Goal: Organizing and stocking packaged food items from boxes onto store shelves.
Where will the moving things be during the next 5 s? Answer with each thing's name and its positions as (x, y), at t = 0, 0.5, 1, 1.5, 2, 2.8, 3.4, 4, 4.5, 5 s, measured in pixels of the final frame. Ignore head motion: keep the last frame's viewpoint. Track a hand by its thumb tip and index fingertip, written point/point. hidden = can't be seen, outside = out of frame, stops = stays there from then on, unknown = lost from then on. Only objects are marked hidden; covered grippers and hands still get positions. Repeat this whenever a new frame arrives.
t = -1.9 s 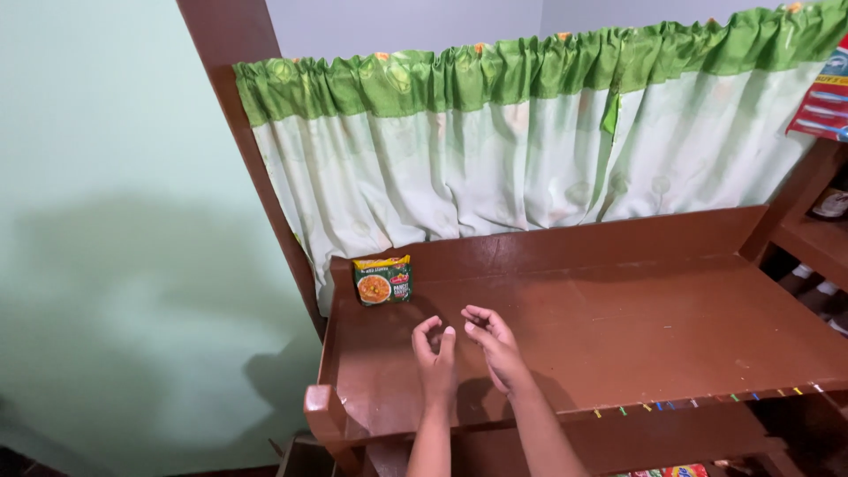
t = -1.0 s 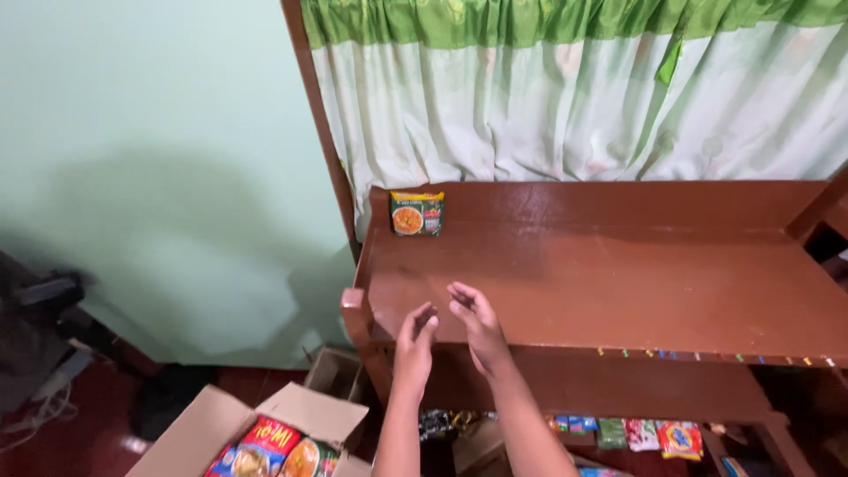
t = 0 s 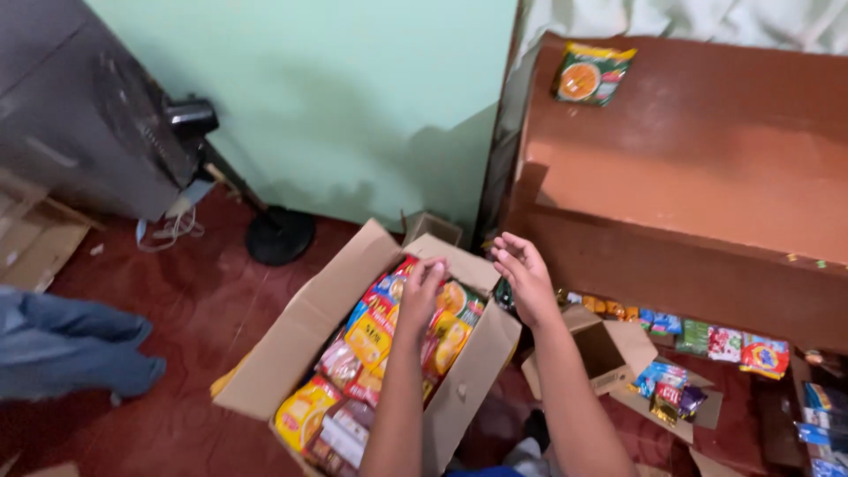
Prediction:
green pancit canton noodle packet: (460, 301) (460, 301) (446, 301) (439, 285) (481, 264) (598, 242) (662, 193) (640, 159) (557, 114) (519, 94)
left hand: (439, 266)/(445, 261) (443, 311)/(442, 302) (448, 309)/(443, 297) (441, 297)/(426, 273) (461, 265)/(463, 255) (569, 231)/(568, 221) (631, 192)/(622, 184) (604, 145)/(600, 151) (526, 106)/(521, 102) (496, 90)/(491, 87)
right hand: (505, 251)/(505, 234) (452, 313)/(461, 302) (460, 307)/(477, 297) (454, 298)/(469, 282) (495, 258)/(497, 240) (636, 230)/(617, 226) (705, 173)/(698, 161) (689, 141)/(676, 141) (597, 101)/(587, 101) (556, 80)/(548, 84)

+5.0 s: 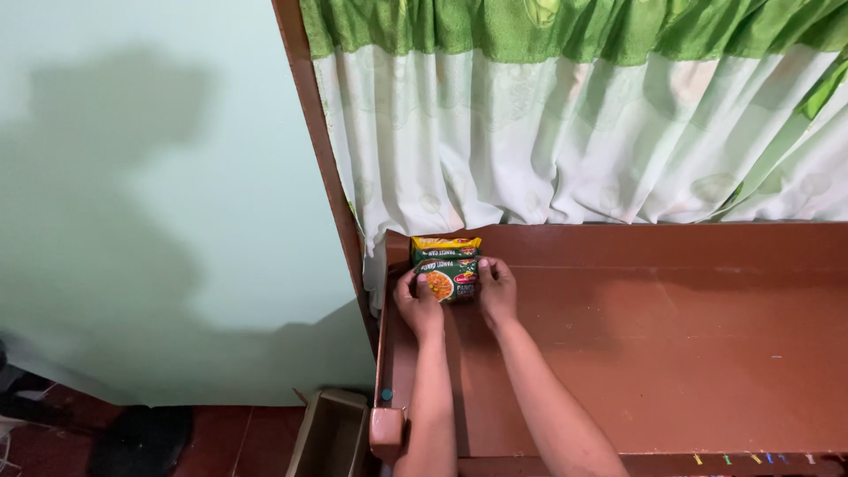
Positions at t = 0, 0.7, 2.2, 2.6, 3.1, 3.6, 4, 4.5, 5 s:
left hand: (421, 276)/(415, 271) (427, 270)/(418, 263) (713, 388)/(718, 365) outside outside outside outside outside outside
right hand: (484, 259)/(476, 261) (455, 280)/(477, 262) (713, 386)/(776, 381) outside outside outside outside outside unknown

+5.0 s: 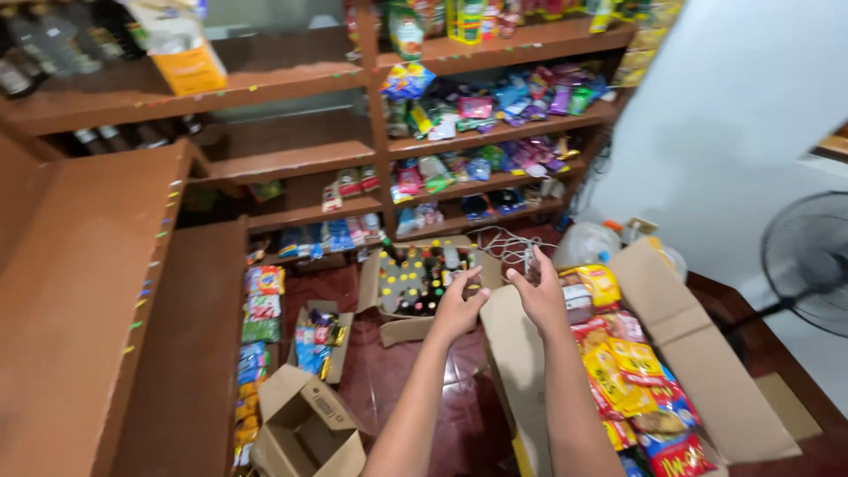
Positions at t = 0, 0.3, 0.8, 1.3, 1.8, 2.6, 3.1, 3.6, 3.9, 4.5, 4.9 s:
yellow noodle packet: (592, 285) (592, 285) (592, 285) (592, 285) (592, 285) (604, 294) (631, 295) (621, 315) (615, 321) (608, 330) (609, 335)
left hand: (488, 293)/(479, 267) (545, 314)/(540, 289) (620, 359)/(618, 334) (648, 371)/(643, 352) (604, 320)/(599, 304) (595, 316)/(585, 300) (601, 299)/(602, 297) (604, 304)/(600, 303) (588, 299)/(585, 306) (587, 315)/(579, 316) (581, 314)/(584, 310)
right hand: (510, 274)/(534, 248) (573, 309)/(602, 285) (660, 359)/(687, 342) (673, 374)/(678, 364) (625, 313)/(637, 306) (609, 303)/(615, 302) (658, 310)/(671, 304) (658, 302)/(634, 300) (655, 304)/(636, 301) (649, 309)/(634, 308) (649, 310)/(631, 303)

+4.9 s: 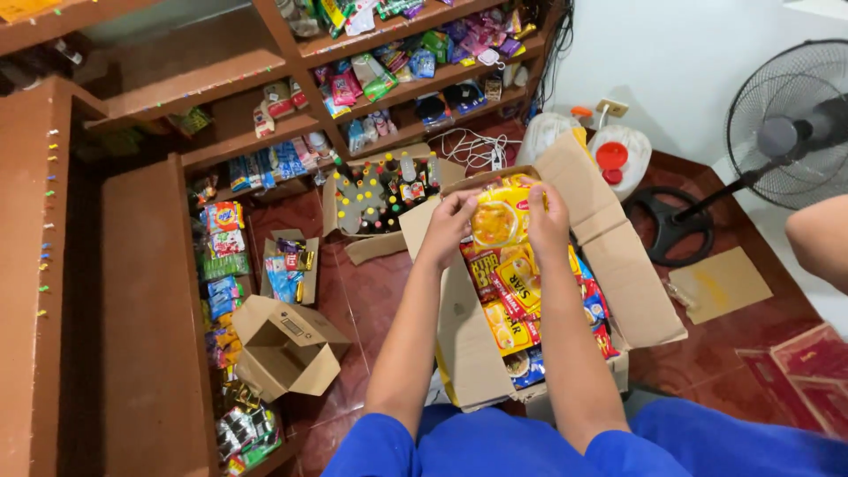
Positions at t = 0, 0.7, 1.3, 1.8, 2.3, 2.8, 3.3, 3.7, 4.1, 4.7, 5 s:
yellow noodle packet: (501, 217) (502, 220) (457, 244) (337, 295) (109, 387) outside outside outside outside outside outside
left hand: (475, 200)/(481, 196) (472, 212)/(472, 203) (418, 221)/(424, 223) (329, 267)/(331, 256) (144, 344)/(153, 328) outside/(7, 453) outside outside outside outside outside
right hand: (533, 185)/(522, 181) (539, 182)/(526, 181) (495, 193)/(481, 194) (371, 238)/(362, 239) (184, 293)/(181, 296) (24, 399)/(27, 408) outside outside outside outside outside

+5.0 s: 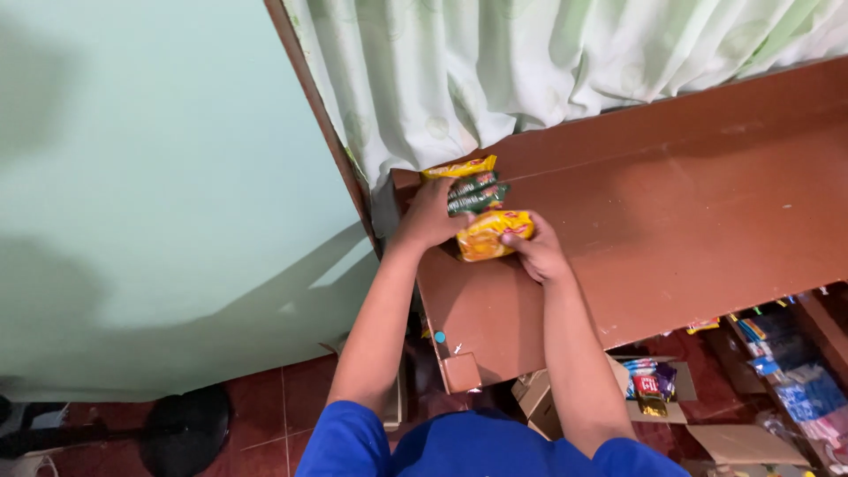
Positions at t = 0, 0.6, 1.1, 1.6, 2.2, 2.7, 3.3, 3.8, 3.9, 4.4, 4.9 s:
green pancit canton noodle packet: (473, 186) (489, 240) (477, 248) (479, 218) (467, 214) (464, 187) stops
green pancit canton noodle packet: (477, 201) (486, 278) (483, 304) (483, 304) (483, 304) (486, 295) (470, 212) (472, 212) (472, 211) (468, 213) (475, 205)
yellow noodle packet: (494, 235) (478, 189) (454, 202) (460, 177) stops
left hand: (471, 217)/(457, 176) (478, 263)/(472, 238) (473, 271)/(468, 239) (465, 231)/(454, 213) (447, 207)/(428, 195) (476, 256)/(460, 238) (458, 225)/(441, 196) (459, 225)/(438, 194) (458, 223)/(427, 189) (455, 223)/(432, 185) (464, 231)/(429, 178)
right hand: (502, 236)/(506, 216) (496, 181)/(500, 165) (468, 195)/(478, 186) (514, 228)/(511, 205) (479, 223)/(496, 214) (496, 283)/(514, 259) (486, 216)/(502, 205) (471, 216)/(495, 188) (469, 218)/(492, 193) (467, 218)/(494, 186) (479, 209)/(503, 180)

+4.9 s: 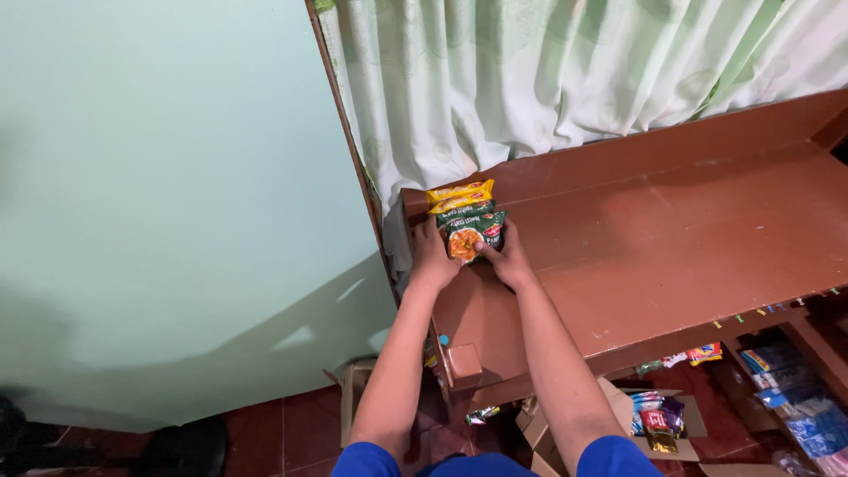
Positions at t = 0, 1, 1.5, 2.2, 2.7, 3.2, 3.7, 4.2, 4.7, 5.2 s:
green pancit canton noodle packet: (465, 212) (465, 212) (465, 212) (523, 216) (557, 184) (549, 189) stops
green pancit canton noodle packet: (473, 237) (470, 241) (467, 238) (520, 239) (547, 207) (542, 217) (546, 216) stops
yellow noodle packet: (461, 203) (461, 203) (461, 203) (461, 203) (461, 203) (478, 229) (487, 228) (485, 227) (498, 229) (498, 229)
left hand: (463, 262)/(430, 213) (434, 230)/(433, 227) (447, 243)/(427, 215) (496, 246)/(484, 222) (522, 203)/(507, 191) (486, 233)/(445, 241) (491, 227)/(449, 227) (499, 228)/(448, 226) (547, 249)/(520, 241) (536, 262)/(509, 248)
right hand: (476, 241)/(499, 214) (481, 253)/(492, 235) (484, 252)/(496, 230) (516, 253)/(533, 222) (545, 221)/(556, 193) (545, 220)/(553, 201) (549, 214)/(556, 205) (548, 212)/(559, 202) (547, 232)/(580, 215) (538, 265)/(542, 234)

